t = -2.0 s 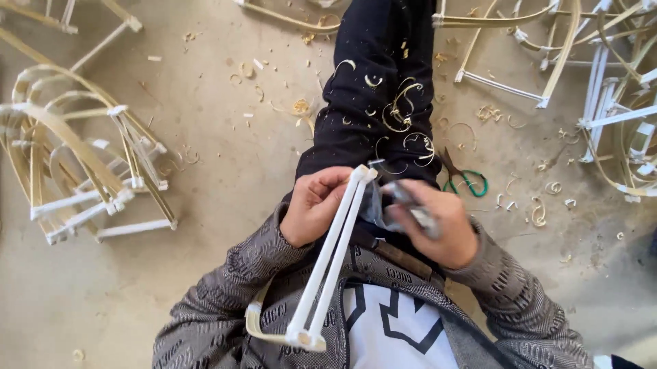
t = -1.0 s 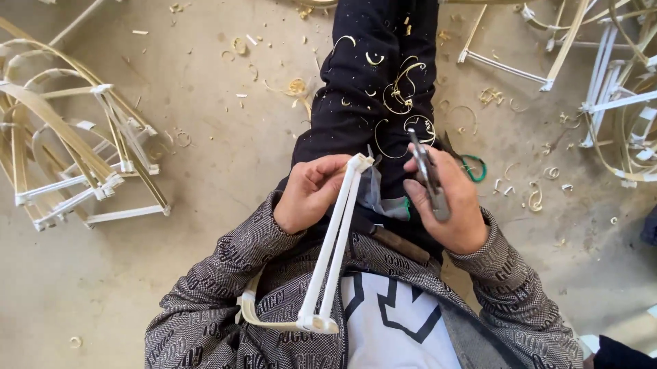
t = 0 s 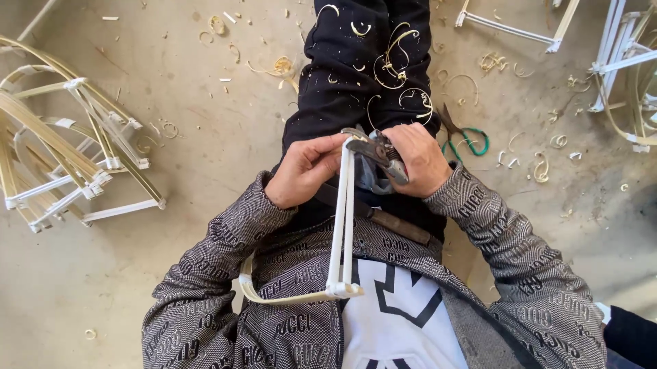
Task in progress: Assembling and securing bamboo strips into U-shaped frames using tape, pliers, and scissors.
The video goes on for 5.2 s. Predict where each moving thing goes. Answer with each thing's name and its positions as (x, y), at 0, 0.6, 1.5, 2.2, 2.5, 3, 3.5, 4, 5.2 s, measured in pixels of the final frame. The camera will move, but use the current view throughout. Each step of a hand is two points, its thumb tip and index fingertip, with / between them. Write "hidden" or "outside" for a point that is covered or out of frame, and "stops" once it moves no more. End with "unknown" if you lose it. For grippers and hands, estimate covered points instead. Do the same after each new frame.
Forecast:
U-shaped bamboo frame with white taped crossbars: (313, 241) (314, 126) (395, 155) (403, 132) (409, 138) (406, 69) (464, 97) (427, 96) (451, 138)
red-handled pruning shears: (384, 157) (364, 89) (357, 87) stops
gray cloth with green edge: (375, 179) (375, 179) (375, 179) (375, 179) (375, 179) (375, 179) (375, 179) (375, 179) (359, 139)
left hand: (343, 158)/(358, 138) (220, 127)/(186, 63) (332, 157)/(332, 120) (351, 183)/(365, 168) (349, 182)/(365, 161) (294, 127)/(286, 88) (346, 204)/(340, 175) (323, 176)/(329, 134) (350, 162)/(358, 139)
right hand: (385, 161)/(382, 134) (385, 131)/(363, 86) (389, 109)/(394, 68) (392, 104)/(390, 88) (367, 126)/(366, 113) (409, 116)/(385, 104) (364, 138)/(362, 105) (353, 140)/(354, 112) (351, 126)/(357, 112)

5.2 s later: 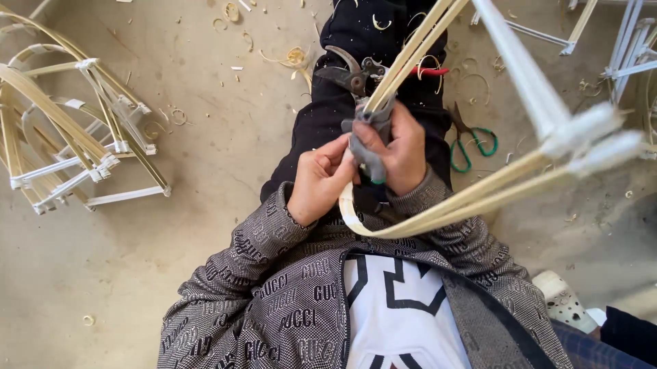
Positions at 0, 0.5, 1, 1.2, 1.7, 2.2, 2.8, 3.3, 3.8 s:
U-shaped bamboo frame with white taped crossbars: (462, 138) (321, 101) (451, 130) (488, 133) (499, 121) (444, 146) (415, 120) (396, 150) (388, 58)
gray cloth with green edge: (372, 138) (411, 95) (374, 116) (433, 72) (436, 68) (407, 94) (396, 96) (398, 91) (416, 119)
left hand: (357, 158)/(366, 135) (353, 156)/(360, 140) (358, 157)/(358, 138) (366, 160)/(366, 145) (371, 167)/(371, 151) (362, 156)/(364, 150) (361, 167)/(365, 163) (358, 145)/(376, 125) (255, 129)/(262, 114)
right hand: (361, 122)/(367, 107) (440, 80)/(417, 69) (355, 137)/(363, 112) (409, 87)/(405, 78) (423, 77)/(415, 74) (399, 98)/(397, 82) (430, 78)/(420, 74) (400, 88)/(401, 70) (416, 114)/(404, 107)

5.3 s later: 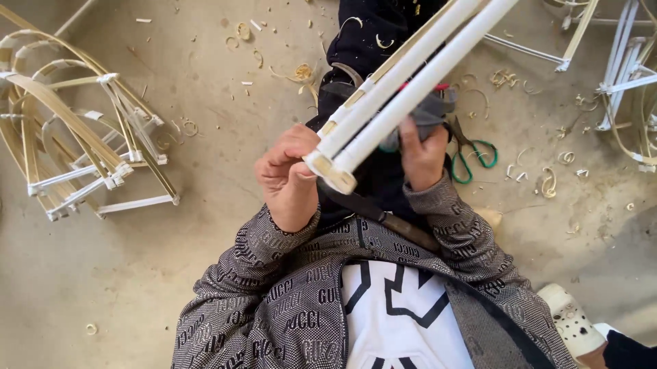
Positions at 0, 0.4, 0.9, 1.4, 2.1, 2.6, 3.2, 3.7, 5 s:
U-shaped bamboo frame with white taped crossbars: (400, 87) (438, 106) (349, 63) (409, 72) hidden hidden (531, 62) stops
large U-shaped bamboo frame with white taped crossbars: hidden hidden hidden hidden (75, 151) (78, 143) (184, 91) (216, 84) (290, 156)
small U-shaped bamboo frame with white taped crossbars: hidden hidden hidden hidden hidden (102, 162) (202, 88) (304, 102) (305, 98)
gray cloth with green edge: (423, 115) (383, 102) (359, 145) (360, 126) stops
left hand: (312, 169)/(320, 163) (370, 192)/(365, 187) (267, 146)/(288, 144) (321, 168)/(334, 146) (74, 134)/(81, 117) outside (187, 134)/(175, 110) (207, 140)/(193, 115) (235, 92)/(231, 53)
right hand: (404, 120)/(398, 126) (357, 112)/(361, 108) (383, 151)/(387, 110) (411, 131)/(399, 125) (512, 77)/(506, 61) (362, 154)/(355, 127) (349, 154)/(340, 127) (312, 134)/(296, 128) (342, 254)/(325, 248)

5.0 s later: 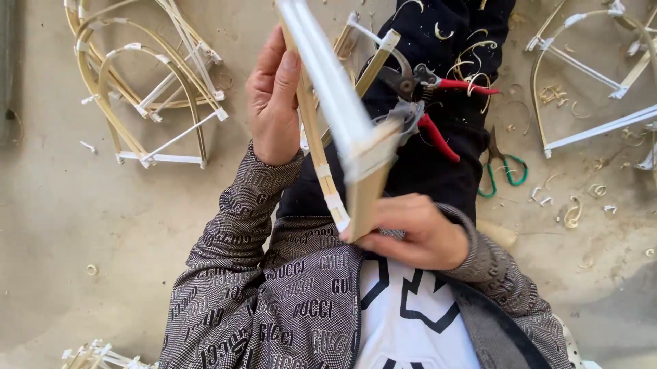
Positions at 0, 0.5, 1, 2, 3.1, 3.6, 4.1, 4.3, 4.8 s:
large U-shaped bamboo frame with white taped crossbars: (334, 133) (284, 175) (326, 237) (344, 257) (362, 257) (348, 232) (350, 145) (321, 148) (295, 146)
red-handled pruning shears: (421, 97) (421, 97) (429, 93) (451, 177) (467, 142) (453, 148) (452, 107) (450, 128) (450, 128)
gray cloth with green edge: (402, 121) (402, 121) (402, 121) (402, 121) (402, 121) (402, 121) (402, 121) (402, 121) (387, 138)
left hand: (291, 59)/(295, 19) (321, 97)/(333, 71) (378, 154)/(398, 138) (386, 165)/(405, 152) (416, 161)/(433, 140) (377, 152)/(396, 133) (326, 98)/(337, 73) (323, 98)/(346, 90) (317, 95)/(327, 74)
right hand: (365, 242)/(350, 233) (405, 198)/(405, 171) (426, 124)/(453, 67) (446, 192)/(459, 149) (438, 172)/(459, 132) (458, 163)/(479, 116) (412, 151)/(454, 91) (405, 194)/(420, 143) (377, 164)/(397, 118)

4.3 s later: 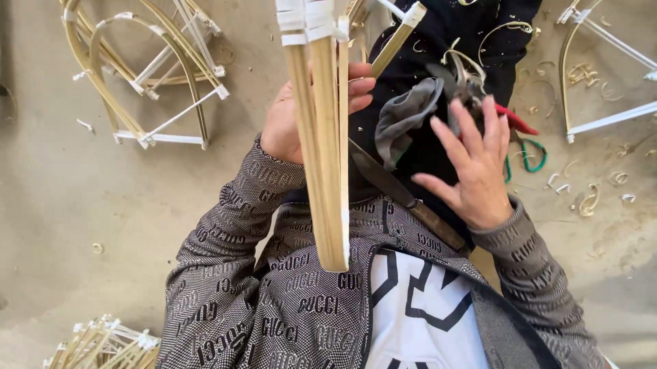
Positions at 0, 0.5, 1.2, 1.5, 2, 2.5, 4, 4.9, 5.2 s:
large U-shaped bamboo frame with white taped crossbars: (323, 128) (294, 125) (465, 169) (466, 163) (426, 122) (461, 196) (478, 90) (563, 101) (561, 134)
gray cloth with green edge: (406, 116) (400, 119) (381, 93) (375, 132) (454, 162) (344, 220) (415, 67) (491, 116) (466, 94)
left hand: (326, 70)/(353, 59) (320, 66)/(331, 38) (358, 80)/(391, 63) (360, 82)/(396, 64) (329, 79)/(336, 40) (408, 127)/(436, 90) (445, 213)/(464, 194) (389, 78)/(403, 43) (413, 124)/(432, 117)
right hand: (416, 178)/(436, 122) (386, 145)/(412, 93) (380, 105)/(393, 75) (378, 136)/(384, 117) (476, 158)/(471, 146) (350, 232)/(343, 219) (390, 62)/(400, 57) (463, 107)/(491, 64) (437, 92)/(451, 62)

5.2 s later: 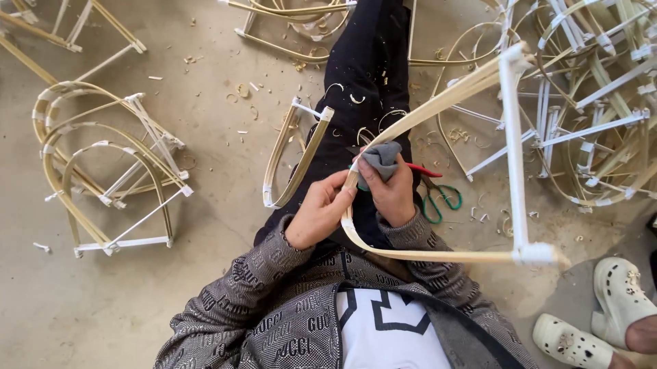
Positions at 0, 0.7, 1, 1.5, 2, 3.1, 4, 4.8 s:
large U-shaped bamboo frame with white taped crossbars: (447, 174) (424, 109) hidden hidden hidden hidden hidden hidden
small U-shaped bamboo frame with white taped crossbars: (296, 154) (296, 154) (285, 149) (258, 126) (240, 178) (302, 222) (324, 289) (272, 204)
red-handled pruning shears: (395, 172) (395, 172) (395, 172) (395, 172) (384, 175) (423, 177) (450, 184) (357, 186)
gray cloth with green edge: (380, 161) (448, 146) (547, 136) (323, 213) (256, 166) (256, 166) (256, 166) hidden
left hand: (352, 188)/(365, 181) (337, 194)/(338, 180) (300, 165)/(291, 144) (230, 152)/(230, 130) (164, 141)/(158, 118) (259, 164)/(261, 145) (343, 199)/(354, 184) (246, 153)/(255, 136)
right hand: (363, 164)/(366, 145) (436, 143)/(441, 139) (582, 124)/(564, 117) (345, 226)/(338, 176) (375, 200)/(390, 153) (393, 194)/(397, 156) (424, 186)/(447, 149) (353, 227)/(355, 168)

